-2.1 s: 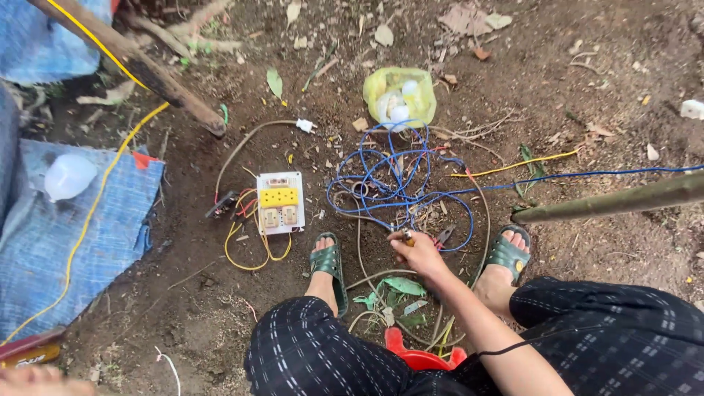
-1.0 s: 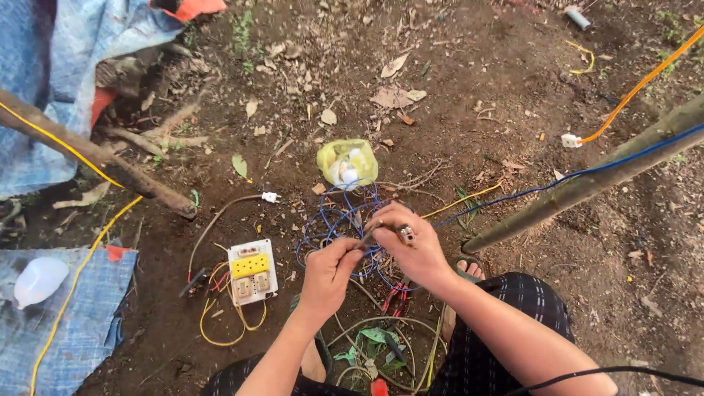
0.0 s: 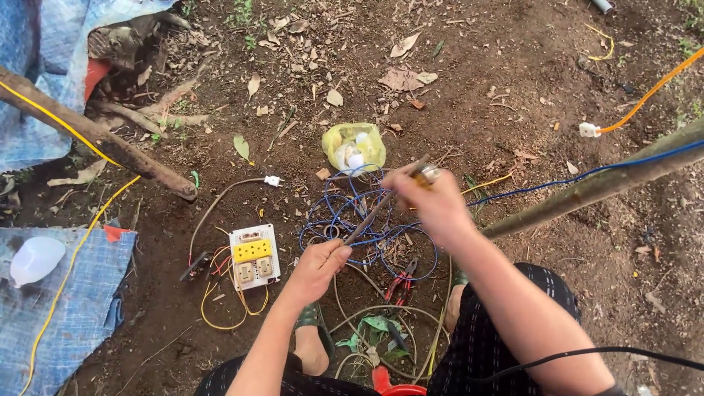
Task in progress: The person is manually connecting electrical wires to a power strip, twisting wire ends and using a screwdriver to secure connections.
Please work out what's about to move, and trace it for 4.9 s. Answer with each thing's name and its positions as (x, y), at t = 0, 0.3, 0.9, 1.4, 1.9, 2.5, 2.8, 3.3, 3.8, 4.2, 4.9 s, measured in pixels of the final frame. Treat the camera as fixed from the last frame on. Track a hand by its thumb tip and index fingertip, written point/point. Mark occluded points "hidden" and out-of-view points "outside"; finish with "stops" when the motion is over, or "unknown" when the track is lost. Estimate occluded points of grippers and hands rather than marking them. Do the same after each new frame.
grey-brown electrical cable: (361, 228) (341, 234) (358, 194) (341, 186) (344, 200) (348, 202) (348, 202) (346, 203) stops
orange lighter: (426, 176) (377, 220) (452, 114) (392, 191) (374, 196) (379, 188) (381, 186) (379, 187) (374, 192) stops
left hand: (349, 246)/(342, 269) (344, 244)/(340, 213) (347, 210)/(356, 229) (331, 204)/(348, 209) (334, 219)/(346, 232) (338, 225)/(347, 237) (338, 226)/(345, 239) (334, 227)/(343, 240) stops
right hand: (382, 186)/(379, 200) (350, 223)/(347, 227) (435, 112)/(423, 119) (392, 158)/(379, 169) (375, 172)/(359, 188) (384, 172)/(369, 178) (388, 168)/(367, 173) (384, 169)/(366, 173) (378, 173)/(363, 181) (372, 180)/(356, 187) (375, 177)/(360, 183)

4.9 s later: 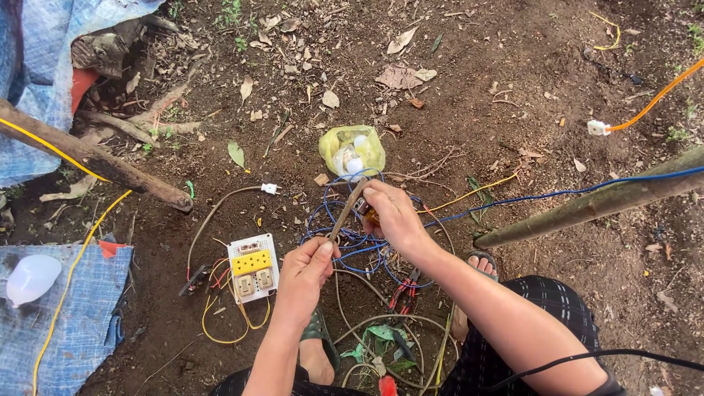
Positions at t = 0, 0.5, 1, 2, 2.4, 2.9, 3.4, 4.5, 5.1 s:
orange lighter: (368, 212) (365, 217) (376, 204) (375, 209) (369, 219) (375, 212) (371, 217) (370, 219) (365, 232)
right hand: (372, 194)/(357, 200) (367, 200)/(347, 201) (381, 185)/(361, 180) (379, 191)/(361, 185) (371, 201)/(353, 201) (377, 193)/(360, 192) (373, 198)/(354, 199) (371, 199)/(354, 202) (364, 214)/(350, 217)

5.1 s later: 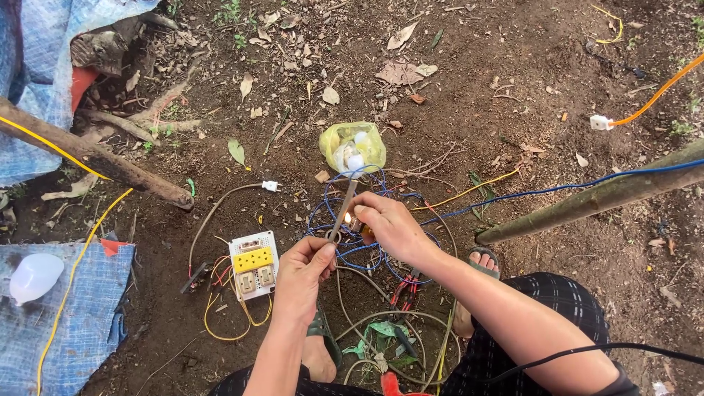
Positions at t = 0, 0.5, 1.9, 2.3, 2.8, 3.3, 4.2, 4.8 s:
orange lighter: (364, 230) (364, 229) (369, 223) (374, 215) (378, 207) (381, 205) (369, 223) (373, 217)
right hand: (364, 212)/(349, 215) (363, 210)/(352, 216) (369, 202)/(354, 210) (376, 194)/(359, 197) (381, 188)/(363, 189) (382, 187)/(364, 188) (368, 202)/(354, 207) (370, 194)/(356, 197)

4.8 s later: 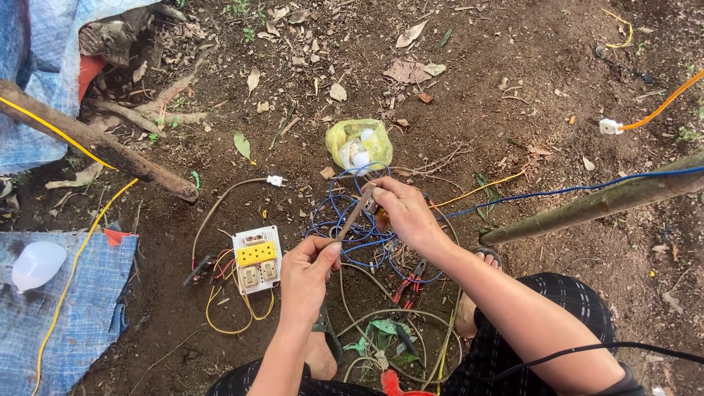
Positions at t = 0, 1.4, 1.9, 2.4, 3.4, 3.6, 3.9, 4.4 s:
right hand: (378, 193)/(363, 195) (370, 200)/(356, 206) (377, 196)/(360, 197) (383, 193)/(366, 192) (388, 188)/(371, 186) (389, 188)/(371, 186) (381, 197)/(366, 198) (370, 204)/(356, 209)

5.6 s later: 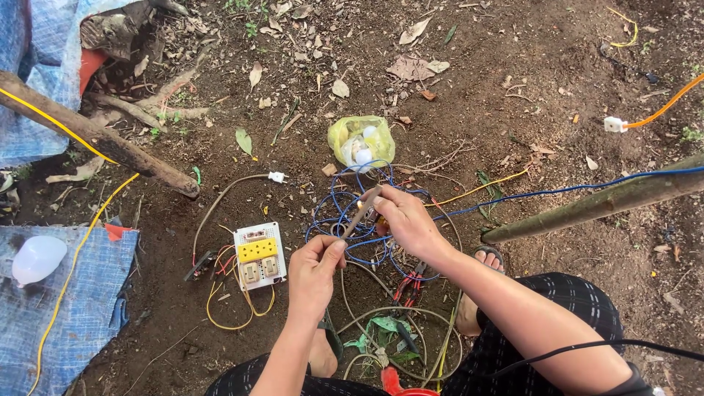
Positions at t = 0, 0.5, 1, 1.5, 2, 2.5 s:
grey-brown electrical cable: (353, 224) (354, 225) (352, 225) (352, 226) (344, 225) (328, 236)
orange lighter: (380, 223) (382, 219) (390, 207) (390, 206) (383, 223) (443, 259)
left hand: (341, 241)/(347, 252) (336, 239)/(348, 263) (335, 238)/(345, 262) (336, 240)/(346, 264) (328, 241)/(338, 264) (312, 260)/(321, 278)
right hand: (375, 200)/(359, 204) (374, 195)/(362, 206) (388, 186)/(371, 185) (389, 186)/(372, 186) (381, 230)/(379, 220) (429, 276)/(434, 280)

